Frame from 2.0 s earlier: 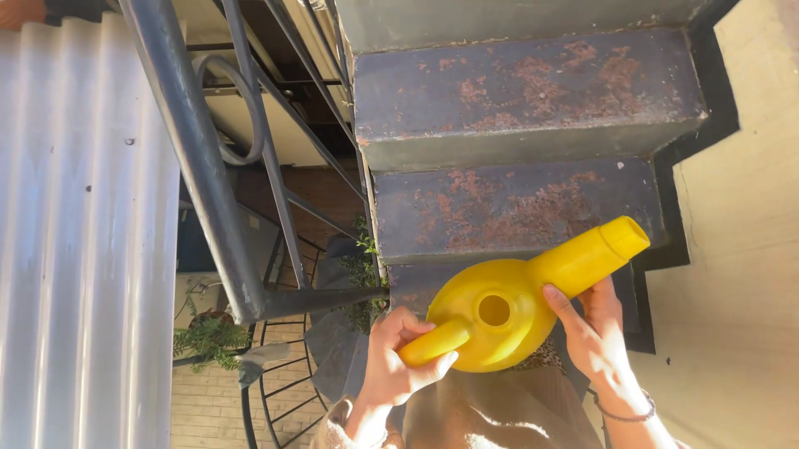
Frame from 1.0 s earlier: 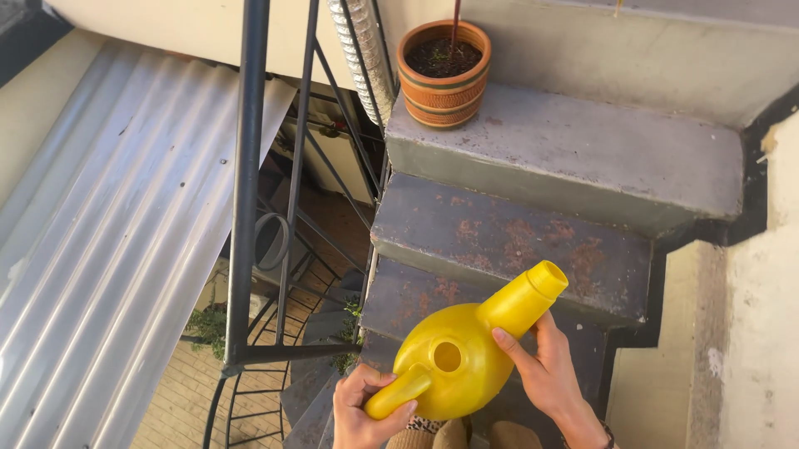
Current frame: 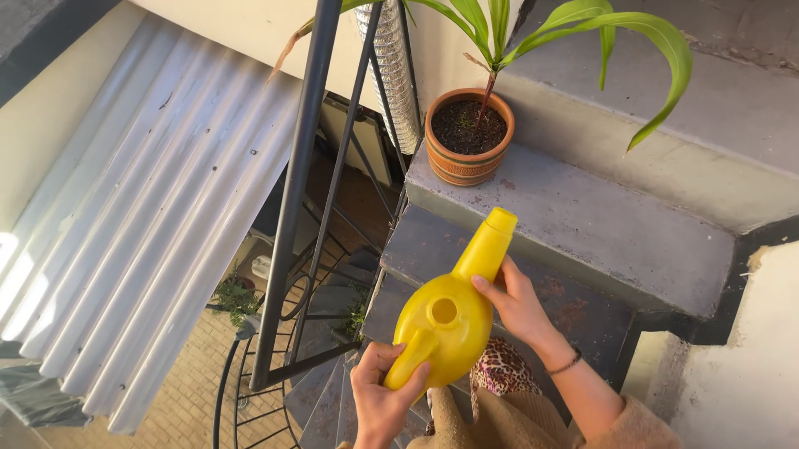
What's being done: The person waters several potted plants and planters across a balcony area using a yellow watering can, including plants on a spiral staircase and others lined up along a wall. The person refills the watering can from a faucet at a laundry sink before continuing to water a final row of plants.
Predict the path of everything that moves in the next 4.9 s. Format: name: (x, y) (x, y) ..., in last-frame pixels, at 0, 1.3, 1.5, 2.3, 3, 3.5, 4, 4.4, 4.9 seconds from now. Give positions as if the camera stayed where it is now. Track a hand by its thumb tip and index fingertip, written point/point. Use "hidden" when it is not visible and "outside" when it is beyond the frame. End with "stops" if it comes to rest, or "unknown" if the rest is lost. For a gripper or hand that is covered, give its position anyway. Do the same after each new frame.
yellow watering can: (447, 319) (459, 177) (461, 168) (464, 157) (455, 149) (439, 144) (438, 152) (447, 158) (463, 155)
left hand: (423, 364)/(404, 353) (463, 166)/(442, 169) (467, 151)/(446, 153) (469, 121)/(452, 125) (452, 105)/(440, 112) (436, 100)/(421, 108) (439, 96)/(424, 107) (451, 106)/(435, 116) (469, 104)/(451, 113)
right hand: (476, 277)/(479, 253) (468, 154)/(464, 149) (468, 148)/(464, 145) (467, 141)/(463, 144) (461, 135)/(459, 140) (449, 130)/(447, 138) (446, 142)/(441, 149) (454, 147)/(450, 155) (473, 142)/(467, 152)

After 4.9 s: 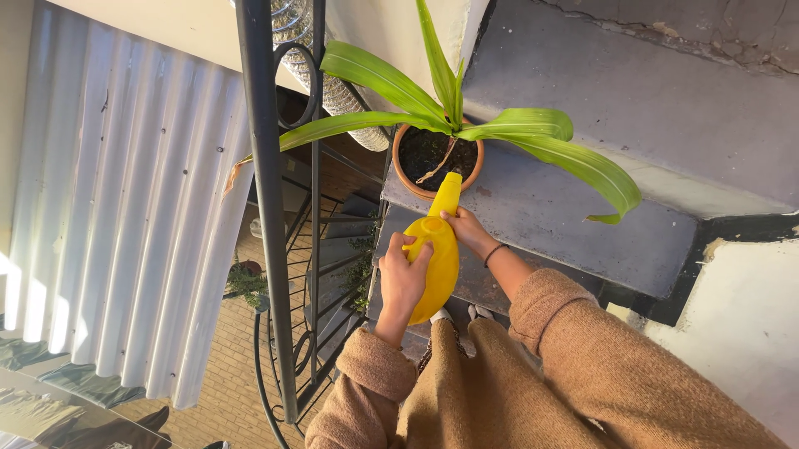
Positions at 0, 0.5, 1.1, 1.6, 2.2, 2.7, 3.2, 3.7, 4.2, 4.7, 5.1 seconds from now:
yellow watering can: (432, 252) (420, 253) (395, 251) (375, 330) outside outside outside outside outside outside outside
left hand: (429, 244)/(414, 244) (415, 246)/(401, 247) (383, 270)/(370, 266) (354, 369)/(351, 379) outside outside outside outside outside outside outside
right hand: (441, 211)/(437, 213) (429, 212)/(426, 214) (409, 206)/(411, 195) (382, 284)/(387, 254) outside outside outside outside outside outside outside

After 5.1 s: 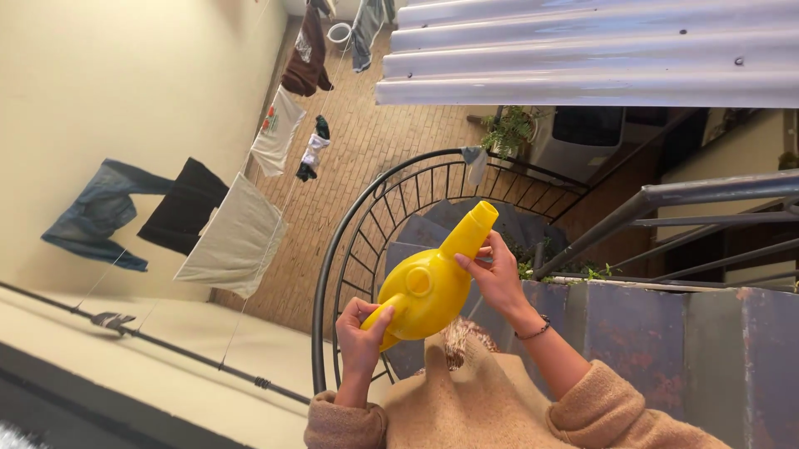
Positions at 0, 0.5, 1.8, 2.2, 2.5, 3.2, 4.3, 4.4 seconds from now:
yellow watering can: (426, 287) (424, 225) (413, 172) (419, 167) (433, 157) (449, 141) (461, 127) (463, 128)
left hand: (389, 308)/(380, 315) (396, 237)/(388, 242) (392, 172)/(386, 173) (401, 165)/(395, 166) (417, 155)/(411, 156) (434, 137)/(429, 138) (453, 123)/(448, 126) (457, 123)/(451, 126)
right hand: (458, 256)/(468, 237) (448, 203)/(456, 191) (436, 163)/(445, 157) (440, 162)/(448, 157) (452, 153)/(460, 149) (467, 140)/(475, 135) (503, 123)/(507, 118) (506, 122)/(509, 117)

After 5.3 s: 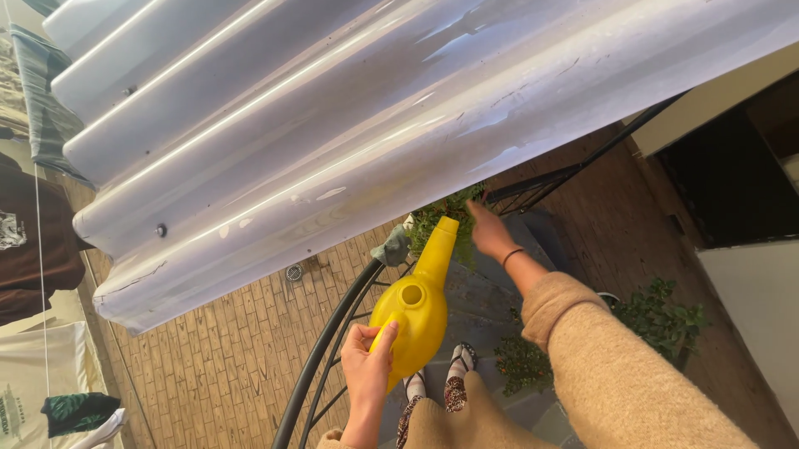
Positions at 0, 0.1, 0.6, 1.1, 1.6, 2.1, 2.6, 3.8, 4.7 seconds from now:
yellow watering can: (413, 312) (418, 309) (435, 284) (430, 282) (437, 282) (433, 279) (435, 282) stops
left hand: (392, 323)/(381, 338) (400, 320)/(388, 332) (425, 277)/(414, 289) (423, 264)/(412, 278) (432, 261)/(421, 272) (432, 253)/(420, 264) (432, 256)/(420, 267) (434, 257)/(422, 267) (438, 263)/(425, 272)
right hand: (477, 225)/(469, 200) (476, 240)/(460, 213) (452, 246)/(452, 234) (468, 251)/(453, 223) (454, 254)/(451, 228) (470, 251)/(453, 223) (469, 253)/(453, 224) (465, 253)/(455, 225) (472, 254)/(458, 226)

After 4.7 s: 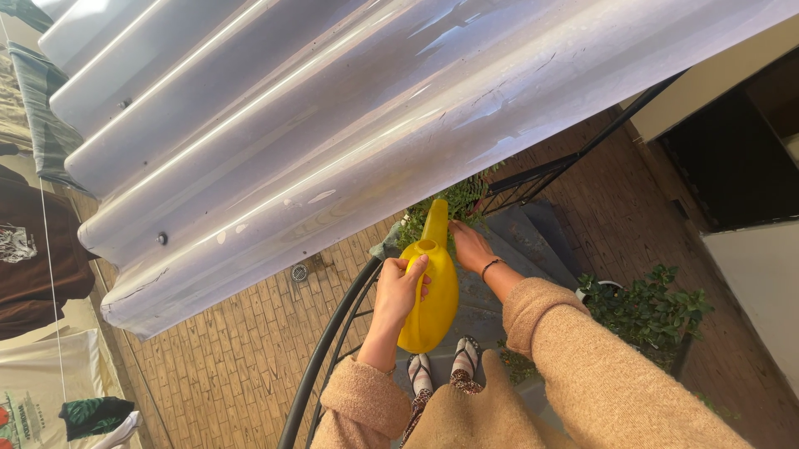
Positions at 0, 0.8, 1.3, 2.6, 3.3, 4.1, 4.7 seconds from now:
yellow watering can: (427, 281) (411, 278) (460, 317) (554, 278) (597, 266) (623, 216) (633, 179)
left hand: (424, 257)/(414, 266) (394, 288)/(387, 293) (411, 325)/(408, 340) (511, 233)/(500, 239) (575, 216)/(565, 219) (604, 178)/(594, 181) (619, 145)/(610, 147)
right hand: (463, 246)/(449, 219) (455, 255)/(451, 223) (498, 299)/(508, 257) (590, 297)/(627, 286) (626, 286)/(660, 284) (647, 233)/(676, 230) (649, 195)/(676, 195)

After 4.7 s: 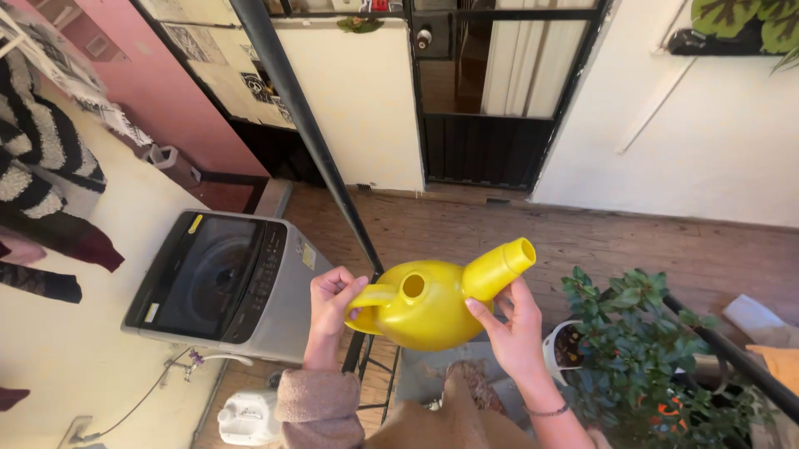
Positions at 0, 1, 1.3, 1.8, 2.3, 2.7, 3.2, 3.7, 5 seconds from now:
yellow watering can: (428, 301) (460, 219) (466, 201) (489, 191) (491, 175) (510, 171) (575, 173) (636, 190) (775, 362)
left hand: (363, 278)/(355, 292) (419, 203)/(412, 210) (429, 185)/(423, 192) (464, 171)/(458, 176) (471, 156)/(466, 160) (491, 156)/(485, 159) (560, 160)/(556, 159) (625, 176)/(633, 173) (776, 345)/outside
right hand: (470, 302)/(495, 265) (486, 215)/(502, 197) (491, 196)/(506, 181) (513, 191)/(530, 182) (511, 174)/(527, 169) (528, 168)/(543, 165) (592, 174)/(609, 175) (651, 197)/(665, 206) (775, 381)/(772, 402)

